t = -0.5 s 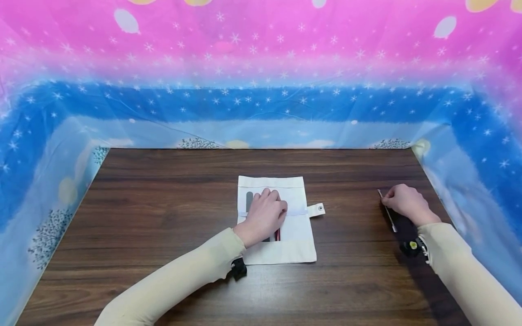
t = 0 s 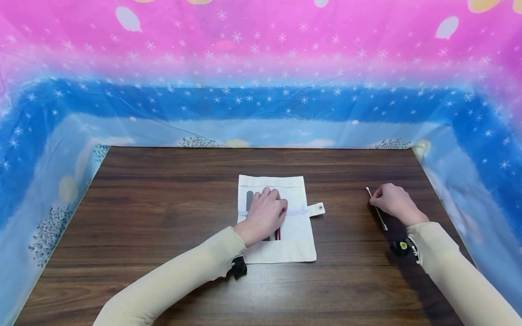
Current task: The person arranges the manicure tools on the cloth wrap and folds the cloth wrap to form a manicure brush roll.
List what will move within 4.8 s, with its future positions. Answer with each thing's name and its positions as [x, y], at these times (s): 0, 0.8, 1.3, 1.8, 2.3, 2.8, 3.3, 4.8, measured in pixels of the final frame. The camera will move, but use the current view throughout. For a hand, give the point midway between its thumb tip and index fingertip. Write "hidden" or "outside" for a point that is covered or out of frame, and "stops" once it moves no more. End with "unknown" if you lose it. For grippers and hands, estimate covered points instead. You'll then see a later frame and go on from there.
silver metal cuticle pusher: [377, 208] [339, 191] [317, 184] [296, 182] [288, 185] [286, 193] [287, 202] [288, 225]
right hand: [364, 200] [327, 180] [304, 174] [287, 170] [281, 171] [280, 177] [280, 182] [318, 189]

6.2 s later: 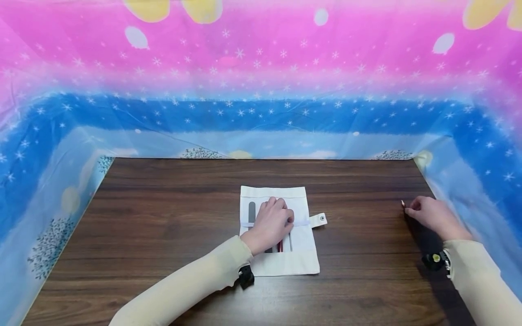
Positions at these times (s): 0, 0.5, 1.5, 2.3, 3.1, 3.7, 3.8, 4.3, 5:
dark red manicure tool: [406, 211] [399, 210] [344, 195] [308, 192] [298, 208] [299, 224] stops
left hand: [286, 220] [287, 221] [287, 221] [288, 217] [288, 217] [288, 216] [288, 217] [284, 210] [271, 190]
right hand: [398, 208] [389, 208] [333, 190] [301, 177] [290, 193] [291, 207] [291, 208] [296, 205] [278, 244]

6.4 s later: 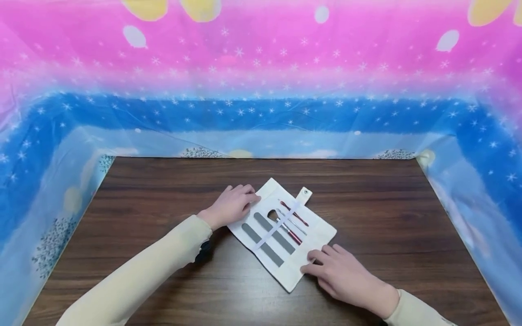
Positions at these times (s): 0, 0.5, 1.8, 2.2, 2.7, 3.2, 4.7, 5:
silver metal cuticle pusher: [291, 223] [288, 210] [287, 210] [287, 210] [287, 210] [287, 210] hidden hidden
dark red manicure tool: [294, 214] [285, 202] [282, 202] [282, 202] [282, 202] [282, 202] hidden hidden
white cloth wrap: [281, 231] [283, 223] [281, 220] [283, 218] stops
left hand: [252, 200] [244, 214] [248, 242] [246, 224] [252, 222] [250, 224] [248, 205] [254, 211]
right hand: [302, 266] [322, 241] [311, 242] [308, 222] [309, 229] [312, 224] [311, 204] [311, 204]

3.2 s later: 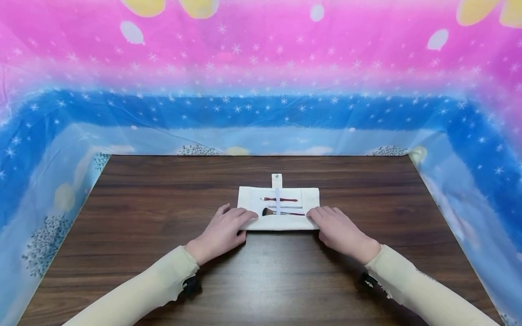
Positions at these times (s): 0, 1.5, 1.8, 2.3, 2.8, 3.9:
left hand: [247, 221] [245, 202] [251, 208] stops
right hand: [309, 220] [307, 201] [308, 201] [309, 199] [288, 189] [274, 194]

